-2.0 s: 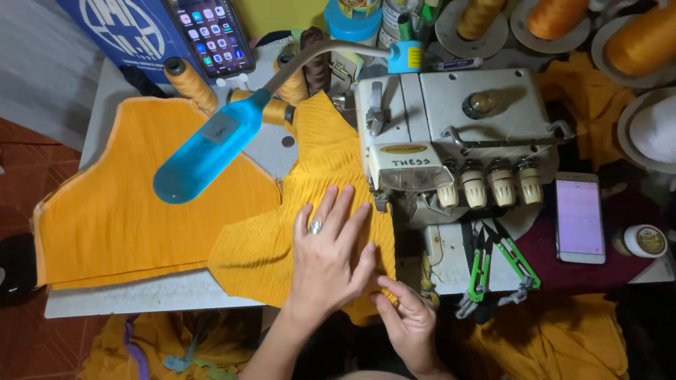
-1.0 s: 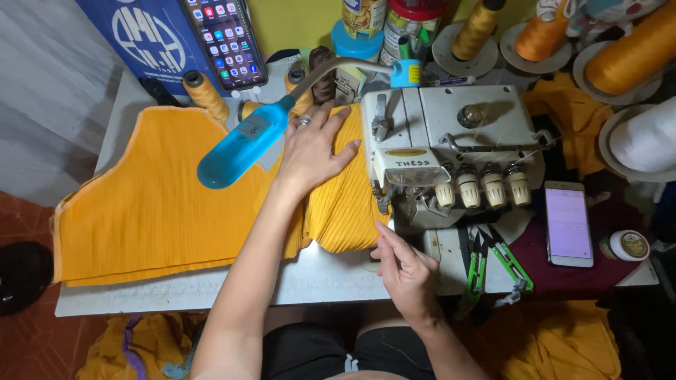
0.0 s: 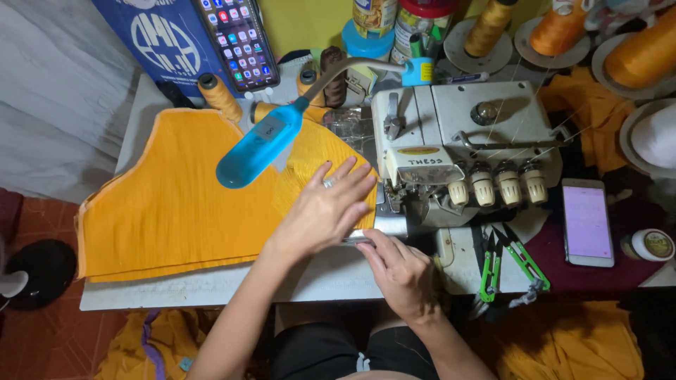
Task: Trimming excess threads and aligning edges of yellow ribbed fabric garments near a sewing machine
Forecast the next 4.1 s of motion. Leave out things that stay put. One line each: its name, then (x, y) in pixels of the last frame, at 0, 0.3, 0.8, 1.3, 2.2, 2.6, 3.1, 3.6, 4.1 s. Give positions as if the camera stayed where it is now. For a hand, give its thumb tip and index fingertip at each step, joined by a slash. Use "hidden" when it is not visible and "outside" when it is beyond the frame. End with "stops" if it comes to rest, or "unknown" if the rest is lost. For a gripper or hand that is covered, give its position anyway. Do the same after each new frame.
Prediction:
yellow ribbed fabric garment: (322, 179) (328, 187) (351, 202) (315, 192) (347, 226) (350, 230) (351, 229) (340, 223) (334, 209)
left hand: (360, 201)/(370, 173) (386, 250)/(398, 224) (365, 195)/(364, 184) (220, 133)/(209, 138) (391, 223)/(376, 220) (400, 211)/(382, 206) (393, 199)/(376, 201) (385, 203)/(365, 197) (399, 243)/(401, 208)
right hand: (362, 246)/(367, 234) (397, 259)/(402, 254) (399, 257)/(402, 257) (385, 254)/(378, 245) (388, 261)/(389, 253) (407, 254)/(393, 245) (401, 253)/(390, 250) (389, 258)/(387, 273) (400, 265)/(398, 286)

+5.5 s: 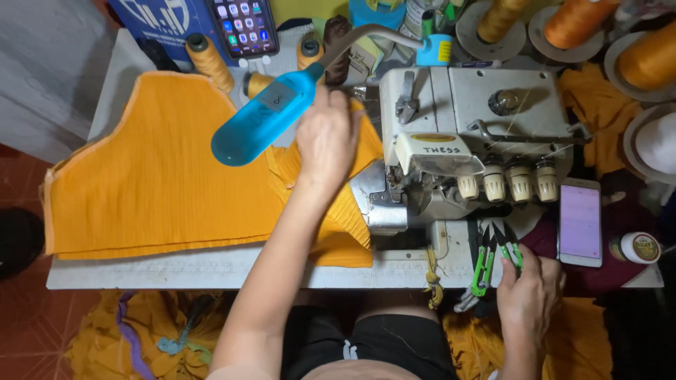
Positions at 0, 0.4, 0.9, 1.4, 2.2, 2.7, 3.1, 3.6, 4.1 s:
yellow ribbed fabric garment: (333, 185) (324, 199) (327, 209) (208, 201) (223, 220) (355, 272) (373, 254) (376, 232) (374, 228)
green thread snips: (511, 251) (429, 242) (403, 218) (519, 255) stops
left hand: (364, 111)/(339, 111) (304, 153)/(299, 166) (309, 162)/(309, 170) (85, 175)/(75, 159) (313, 238)/(311, 243) (369, 163)/(345, 162) (398, 209)/(365, 206) (393, 235)/(397, 199) (396, 215)/(391, 170)
right hand: (507, 261)/(521, 248) (418, 251)/(436, 222) (400, 224)/(405, 208) (508, 256)/(525, 245) (353, 294)/(348, 251) (372, 297)/(357, 270) (403, 243)/(391, 238) (399, 261)/(383, 264) (392, 260)/(376, 251)

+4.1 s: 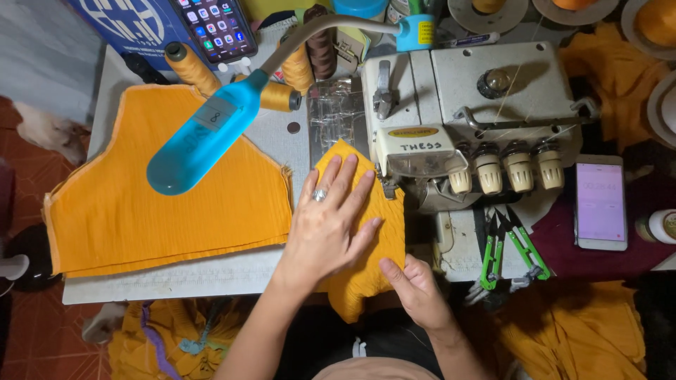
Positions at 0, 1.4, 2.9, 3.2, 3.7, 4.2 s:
yellow ribbed fabric garment: (359, 232) (342, 203) (327, 210) (331, 202) (311, 178) (305, 163)
left hand: (380, 218)/(371, 171) (329, 227)/(304, 186) (364, 171)/(353, 130) (350, 159)/(344, 146) (372, 210)/(365, 173) (355, 159)/(365, 126)
right hand: (382, 263)/(366, 254) (399, 266)/(407, 278) (387, 285)/(402, 253) (386, 280)/(392, 253) (380, 247)/(380, 221) (373, 240)/(374, 215)

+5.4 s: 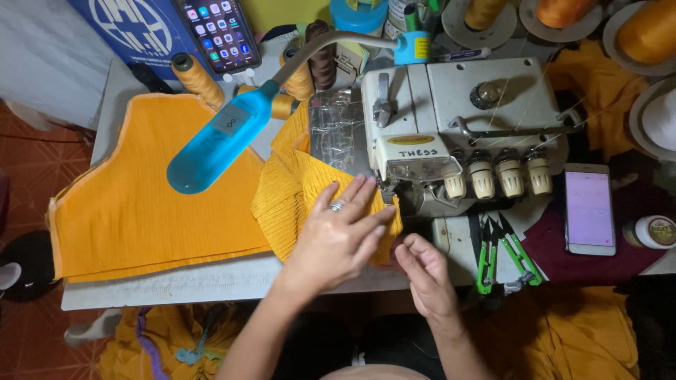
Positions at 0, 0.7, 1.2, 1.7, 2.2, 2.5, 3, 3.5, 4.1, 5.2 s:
yellow ribbed fabric garment: (317, 201) (248, 208) (332, 229) (336, 242) (335, 239) (339, 238) (329, 238) (313, 236) (316, 232) (291, 232)
green thread snips: (520, 251) (520, 251) (520, 251) (520, 251) (520, 251) (520, 251) (520, 251) (520, 251) (520, 251) (505, 248)
left hand: (378, 225)/(388, 205) (106, 158)/(85, 157) (332, 221)/(359, 206) (396, 208)/(378, 204) (390, 197)/(374, 198) (392, 197)/(374, 199) (367, 199)/(346, 197) (369, 218)/(372, 204) (392, 238)/(403, 214) (316, 189)/(295, 159)
right hand: (400, 249)/(398, 253) (384, 260)/(388, 245) (389, 257)/(389, 241) (397, 258)/(395, 236) (434, 247)/(393, 237) (411, 248)/(395, 236) (372, 257)/(374, 270) (377, 266)/(374, 279) (401, 255)/(391, 275) (498, 261)/(513, 243)

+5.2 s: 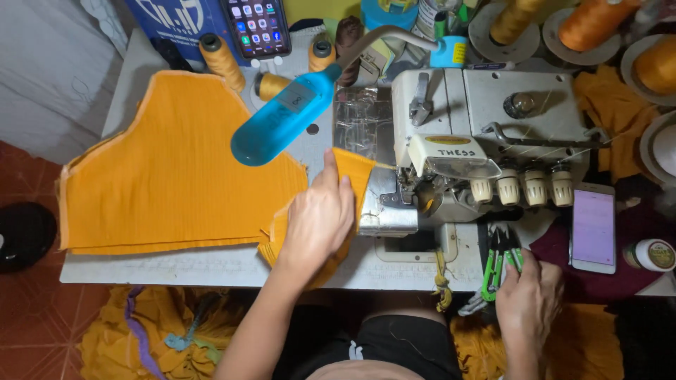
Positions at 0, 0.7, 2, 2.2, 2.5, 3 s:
yellow ribbed fabric garment: (317, 220) (310, 218) (356, 369) (289, 349) (314, 300) outside
green thread snips: (513, 256) (416, 218) (527, 277) stops
left hand: (347, 178)/(327, 147) (380, 237)/(358, 202) outside outside (216, 352)/(232, 321) outside
right hand: (509, 268)/(524, 251) (412, 221)/(420, 199) (385, 291)/(384, 290) (376, 241)/(379, 236) (383, 259)/(390, 251) (374, 319)/(363, 309)

